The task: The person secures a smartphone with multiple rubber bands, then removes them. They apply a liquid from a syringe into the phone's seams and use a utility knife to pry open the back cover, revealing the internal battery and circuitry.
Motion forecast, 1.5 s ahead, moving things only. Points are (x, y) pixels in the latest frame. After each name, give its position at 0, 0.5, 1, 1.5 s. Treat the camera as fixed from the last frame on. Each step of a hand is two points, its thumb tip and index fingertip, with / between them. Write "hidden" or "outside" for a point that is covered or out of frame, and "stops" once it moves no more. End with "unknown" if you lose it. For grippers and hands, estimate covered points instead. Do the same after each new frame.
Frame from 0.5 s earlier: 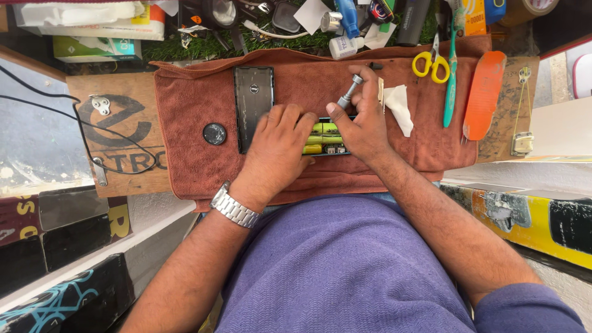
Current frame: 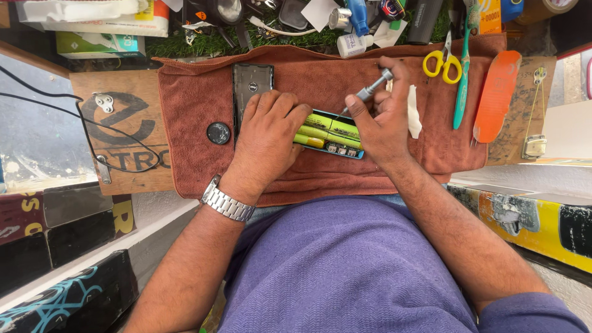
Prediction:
gray precision screwdriver: (369, 91) (350, 82) stops
right hand: (348, 101)/(376, 64) (334, 89)/(353, 60) (338, 83)/(353, 60) (344, 78)/(357, 58)

